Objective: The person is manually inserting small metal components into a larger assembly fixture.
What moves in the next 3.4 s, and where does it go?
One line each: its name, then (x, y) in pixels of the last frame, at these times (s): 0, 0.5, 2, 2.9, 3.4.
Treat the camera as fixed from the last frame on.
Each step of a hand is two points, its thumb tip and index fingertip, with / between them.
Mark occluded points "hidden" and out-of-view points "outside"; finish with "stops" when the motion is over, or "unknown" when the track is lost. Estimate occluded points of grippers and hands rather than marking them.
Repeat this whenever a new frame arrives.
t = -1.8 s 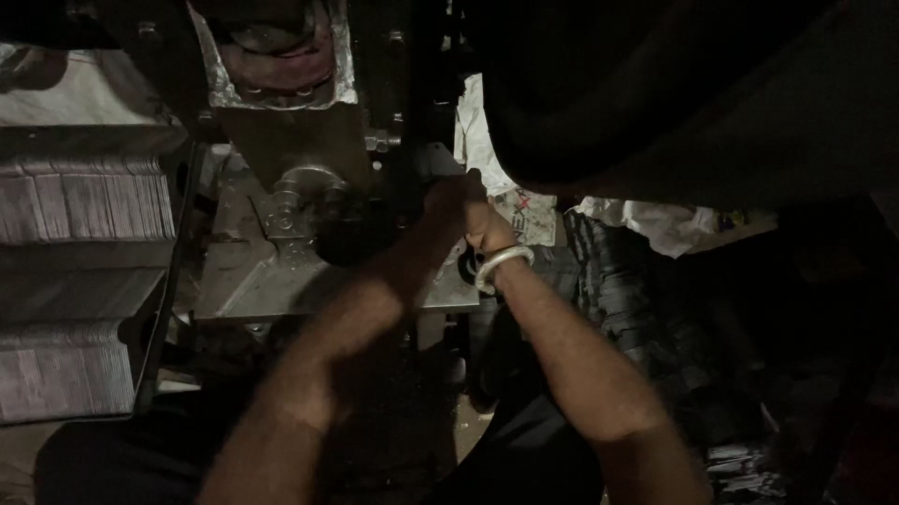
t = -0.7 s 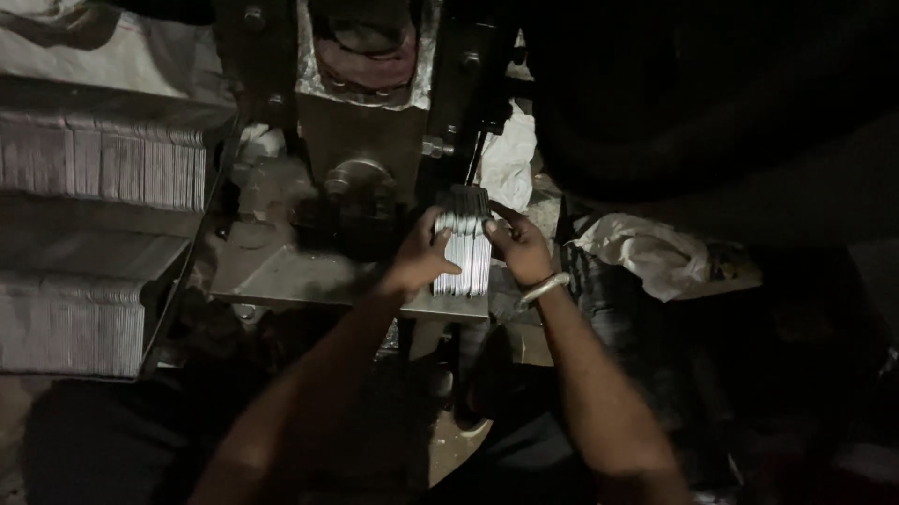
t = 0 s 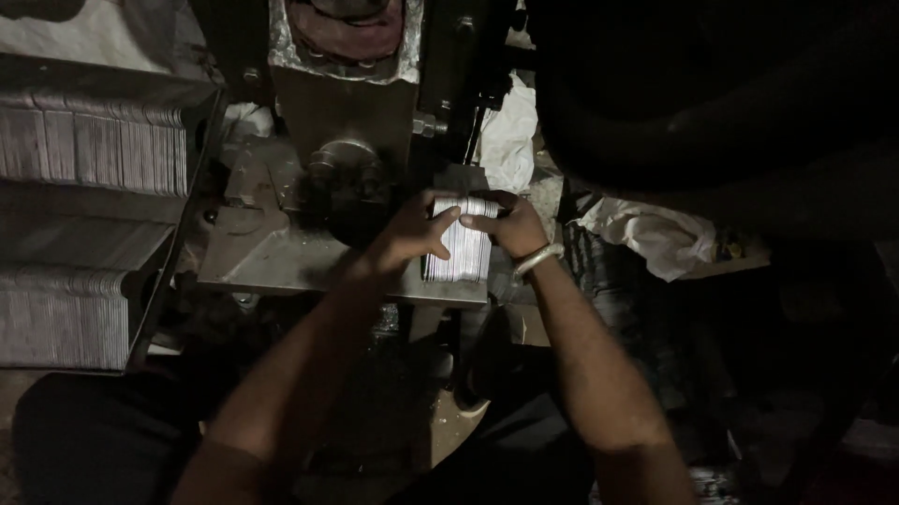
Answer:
stack of flat grey metal plates: (459, 234) (455, 235) (463, 218) (516, 262) (527, 254)
left hand: (459, 230)/(448, 203) (464, 223)/(447, 201) (383, 380)/(410, 343) (428, 399)/(441, 383) (444, 373)/(448, 351)
right hand: (462, 222)/(473, 193) (456, 223)/(470, 194) (443, 220)/(490, 232) (484, 232)/(499, 226) (509, 220)/(512, 227)

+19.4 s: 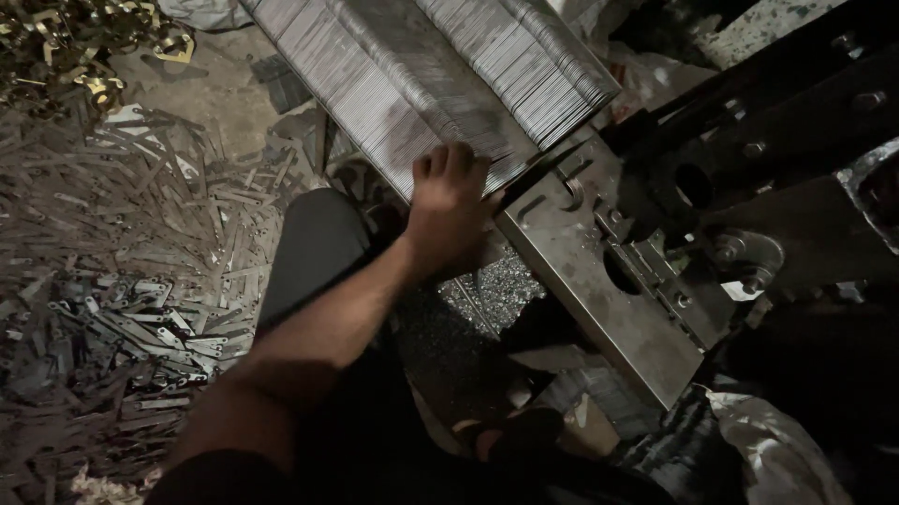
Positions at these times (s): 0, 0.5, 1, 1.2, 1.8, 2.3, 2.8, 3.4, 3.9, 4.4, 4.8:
stack of flat angled metal plates: hidden hidden hidden hidden hidden hidden hidden (496, 226) (491, 229) (489, 227) (483, 205)
small dark metal stop piece: hidden hidden (440, 95) (447, 108) (473, 121) (489, 124) (507, 154) (501, 152) (500, 151) (486, 140) (477, 132)
left hand: (498, 199)/(483, 164) (502, 198)/(483, 163) (440, 74)/(448, 94) (435, 92)/(452, 111) (490, 102)/(492, 118) (515, 121)/(503, 127) (523, 180)/(524, 148) (525, 164)/(505, 169) (524, 163)/(498, 171) (503, 131)/(504, 166) (464, 111)/(495, 134)

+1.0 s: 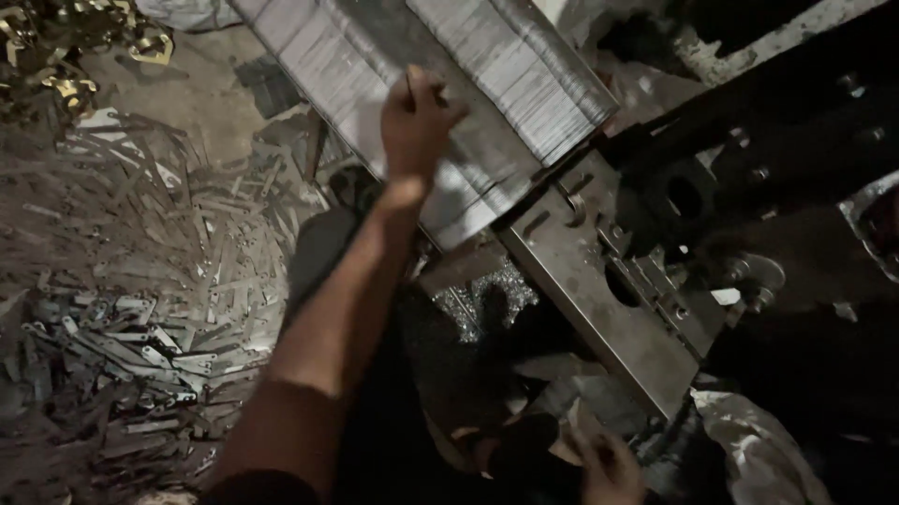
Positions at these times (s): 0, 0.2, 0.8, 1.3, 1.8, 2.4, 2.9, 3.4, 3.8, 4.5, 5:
stack of flat angled metal plates: hidden hidden hidden hidden hidden (490, 229) (486, 233) (483, 231) (478, 207) (492, 210) (589, 288)
small dark metal stop piece: (437, 95) (442, 109) (472, 123) (489, 128) (507, 158) (501, 156) (500, 155) (486, 144) (476, 135) (499, 142) (558, 270)
left hand: (437, 73)/(444, 94) (430, 92)/(447, 112) (491, 105)/(491, 121) (518, 126)/(503, 130) (524, 186)/(523, 152) (527, 170)/(504, 173) (526, 169)/(497, 175) (505, 135)/(503, 170) (463, 113)/(494, 137) (517, 164)/(508, 135) (570, 292)/(574, 259)
right hand: (585, 436)/(588, 436) (513, 271)/(527, 247) unknown

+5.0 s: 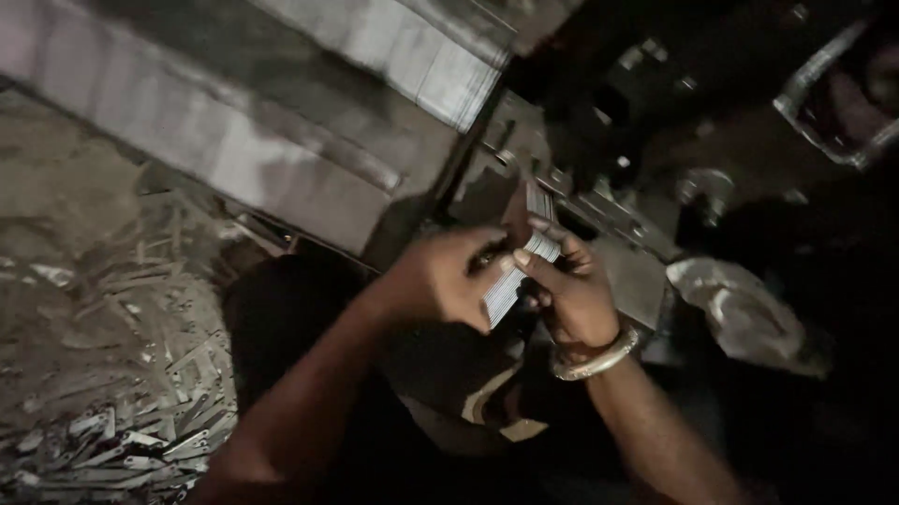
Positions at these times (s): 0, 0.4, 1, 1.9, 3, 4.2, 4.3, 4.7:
stack of flat angled metal plates: (523, 260) (558, 280) (560, 273) (508, 152) (531, 184) stops
small dark metal stop piece: (487, 257) hidden hidden (481, 153) (423, 191) (423, 185) (427, 187) (441, 178)
left hand: (505, 277)/(499, 239) (555, 319)/(556, 315) (536, 316)/(527, 298) (488, 200)/(489, 192) (409, 214)/(418, 186) (440, 214)/(399, 163) (451, 219)/(402, 163) (447, 212)/(427, 149)
right hand: (523, 255)/(529, 224) (550, 289)/(556, 264) (576, 300)/(600, 252) (595, 325)/(631, 274) (524, 359)/(525, 317) (523, 359)/(527, 320) stops

